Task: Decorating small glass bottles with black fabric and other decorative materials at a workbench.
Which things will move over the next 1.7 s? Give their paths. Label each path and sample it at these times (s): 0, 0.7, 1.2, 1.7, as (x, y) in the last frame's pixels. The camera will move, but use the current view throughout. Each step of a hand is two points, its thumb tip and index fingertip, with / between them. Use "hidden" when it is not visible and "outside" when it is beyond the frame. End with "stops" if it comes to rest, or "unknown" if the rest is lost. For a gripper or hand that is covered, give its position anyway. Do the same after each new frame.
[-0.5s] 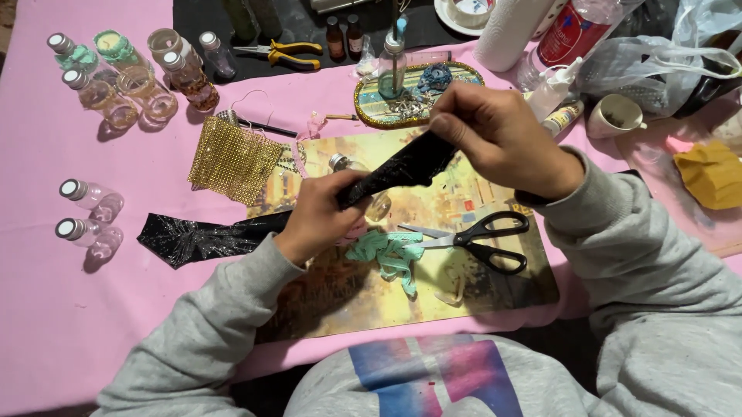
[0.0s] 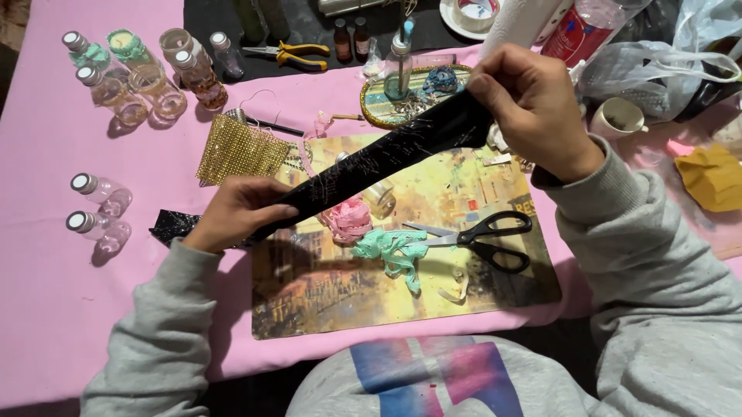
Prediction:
black glittery fabric strip: (319, 192) (321, 166) (320, 175) (321, 169)
left hand: (290, 211)/(296, 199) (301, 160)/(303, 161) (300, 164)/(299, 163) (428, 222)/(440, 233)
right hand: (471, 87)/(475, 88) (466, 164)/(462, 164) (456, 166)/(457, 171) (445, 167)/(439, 175)

